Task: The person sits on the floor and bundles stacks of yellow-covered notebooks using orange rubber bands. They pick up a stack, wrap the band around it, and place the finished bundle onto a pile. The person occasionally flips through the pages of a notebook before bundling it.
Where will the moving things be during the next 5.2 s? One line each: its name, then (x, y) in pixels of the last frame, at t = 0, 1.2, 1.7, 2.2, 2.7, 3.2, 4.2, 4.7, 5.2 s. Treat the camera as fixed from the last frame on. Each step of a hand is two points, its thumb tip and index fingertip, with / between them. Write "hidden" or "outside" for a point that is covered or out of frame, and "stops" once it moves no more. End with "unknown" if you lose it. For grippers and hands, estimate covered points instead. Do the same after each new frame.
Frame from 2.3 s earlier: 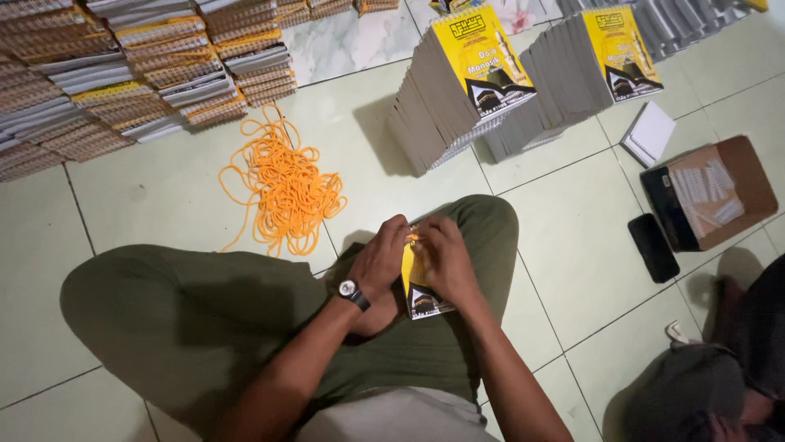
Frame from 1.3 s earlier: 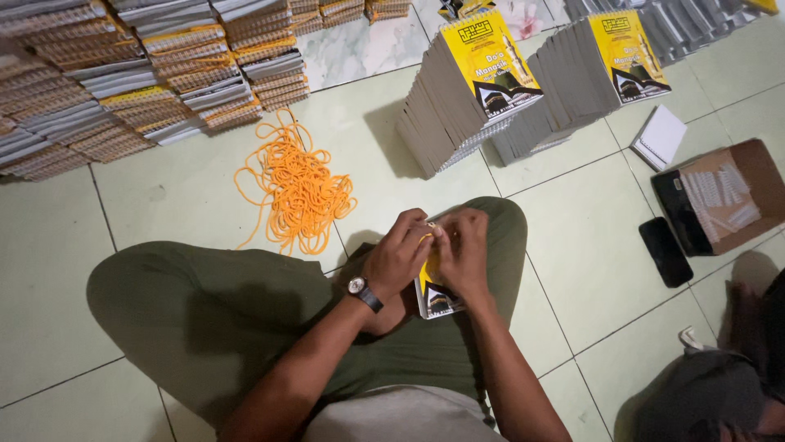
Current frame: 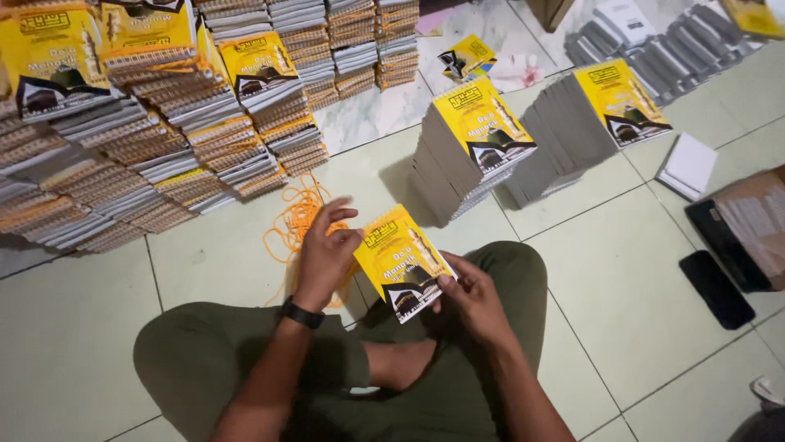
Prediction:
yellow spiral notebook: (402, 262) (258, 58) stops
yellow spiral notebook: (486, 125) (486, 125) (486, 125) (484, 134) (310, 200) (281, 226) (231, 233) (226, 240) (279, 274)
orange cord: hidden hidden hidden hidden hidden hidden (407, 190) (456, 181) (424, 239)
left hand: (361, 243)/(351, 207) (344, 232)/(343, 226) (316, 222)/(333, 243) (320, 236)/(324, 235) (291, 207)/(284, 194) (259, 221)/(271, 211) (215, 229)/(227, 221) (220, 234)/(234, 217) (281, 243)/(306, 238)
right hand: (440, 285)/(435, 259) (263, 74)/(287, 47) (369, 227)/(376, 197) (482, 190)/(474, 177) (356, 244)/(351, 217) (355, 231)/(358, 234) (468, 195)/(459, 178) (584, 191)/(595, 185) (347, 248)/(343, 212)

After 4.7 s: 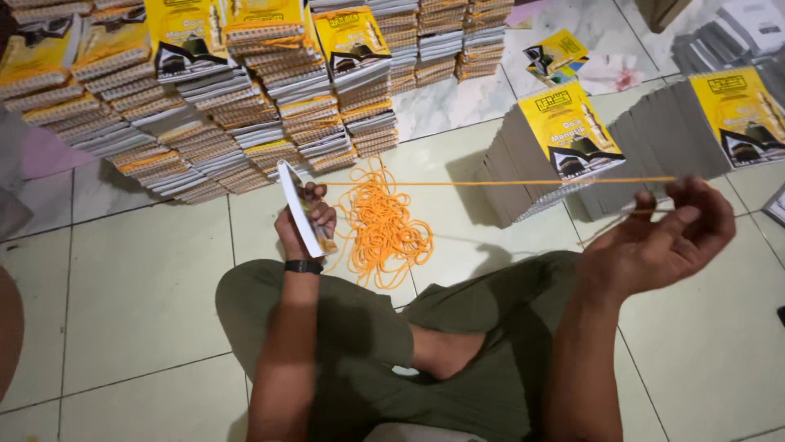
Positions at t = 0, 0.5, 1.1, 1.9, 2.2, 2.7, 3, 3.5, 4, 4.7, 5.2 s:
yellow spiral notebook: (303, 210) (345, 249) (364, 255) (372, 239) (401, 267) (394, 255) (327, 194) (245, 201) (354, 269) (388, 229) (380, 235)
orange cord: (540, 182) (492, 237) (456, 231) (425, 197) (433, 181) (441, 194) (468, 237) (449, 210) (474, 197) (429, 233) (431, 221)
left hand: (298, 203)/(312, 190) (349, 220)/(373, 219) (371, 226)/(385, 234) (368, 220)/(375, 203) (400, 253)/(412, 239) (391, 240)/(397, 228) (318, 173)/(324, 167) (223, 185)/(246, 153) (370, 254)/(358, 253) (386, 213)/(402, 210) (376, 214)/(387, 204)
right hand: (691, 211)/(706, 206) (413, 234)/(415, 198) (425, 235)/(426, 231) (434, 202)/(431, 201) (443, 192)/(437, 192) (450, 201)/(446, 204) (494, 241)/(495, 246) (470, 227)/(469, 232) (477, 200)/(480, 196) (434, 251)/(424, 234) (437, 231)/(437, 226)

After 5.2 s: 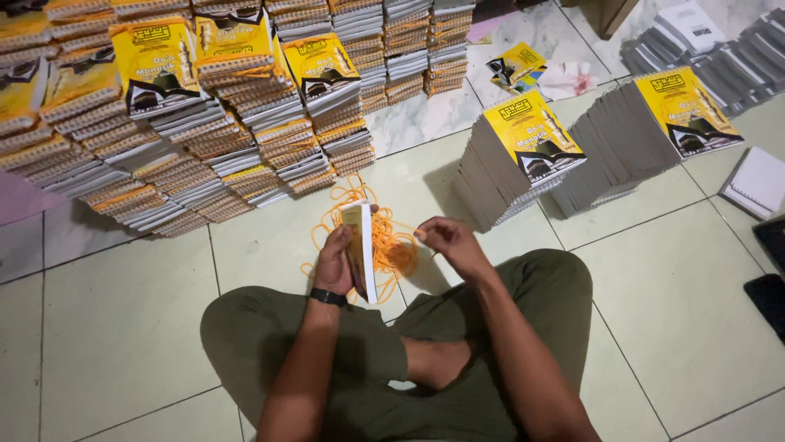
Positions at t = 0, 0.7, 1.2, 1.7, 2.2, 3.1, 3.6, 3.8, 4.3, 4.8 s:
yellow spiral notebook: (362, 253) (381, 267) (380, 268) (377, 267) (383, 270) (384, 262) (388, 268) (388, 270) (392, 282) (394, 274)
orange cord: (411, 235) (410, 202) (406, 209) (424, 229) (416, 230) (412, 224) (411, 232) (380, 226) (372, 241) (405, 229)
left hand: (356, 232)/(367, 222) (385, 250)/(383, 249) (384, 250)/(385, 251) (380, 246)/(387, 247) (387, 250)/(393, 250) (395, 250)/(393, 239) (404, 256)/(400, 240) (389, 239)/(392, 215) (299, 219)/(316, 216) (304, 212)/(326, 210)
right hand: (418, 244)/(417, 239) (423, 212)/(425, 203) (421, 222)/(422, 215) (434, 237)/(435, 238) (425, 240)/(425, 238) (419, 235)/(409, 217) (405, 251)/(414, 210) (409, 244)/(408, 213) (407, 258)/(400, 239) (460, 209)/(455, 206)

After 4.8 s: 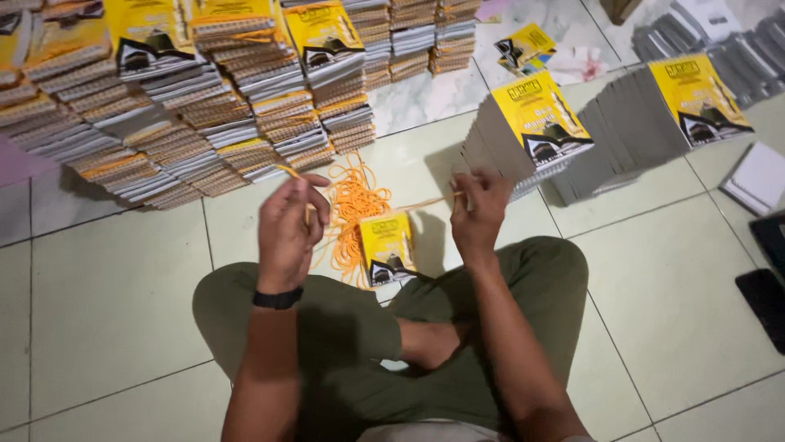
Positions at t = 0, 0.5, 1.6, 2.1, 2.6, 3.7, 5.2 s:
orange cord: (405, 209) (413, 222) (393, 229) (402, 222) stops
left hand: (302, 186)/(325, 186) (408, 213)/(420, 210) (369, 200)/(381, 197) (407, 233)/(411, 241) (411, 236)/(413, 242) (408, 236)/(412, 241) (407, 223)/(410, 230)
right hand: (461, 191)/(457, 187) (421, 213)/(414, 193) (420, 256)/(419, 255) (407, 232)/(400, 225) (407, 228)/(406, 224) (407, 232)/(401, 225) (411, 219)/(413, 214)

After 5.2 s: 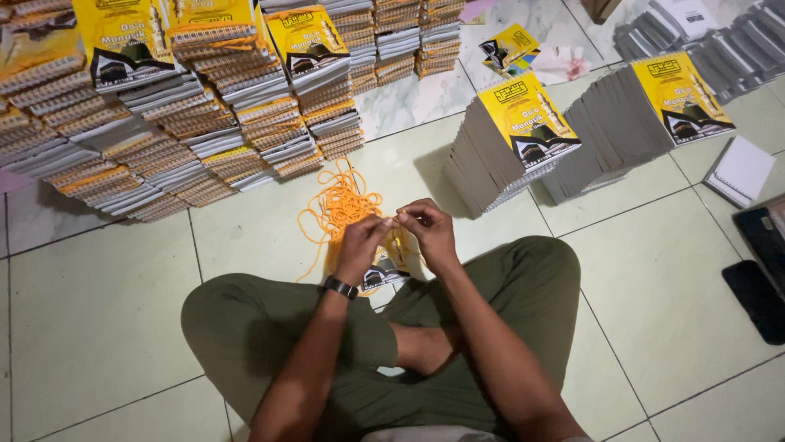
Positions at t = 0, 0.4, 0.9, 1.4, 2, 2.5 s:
left hand: (395, 225)/(398, 232) (385, 221)/(393, 220) (397, 242)/(394, 238) (389, 234)/(391, 230) (392, 225)/(397, 220) (391, 225)/(393, 223)
right hand: (399, 221)/(401, 216) (387, 234)/(388, 229) (386, 233)/(389, 235) (393, 225)/(394, 226) (398, 225)/(398, 224) (400, 223)/(396, 223)

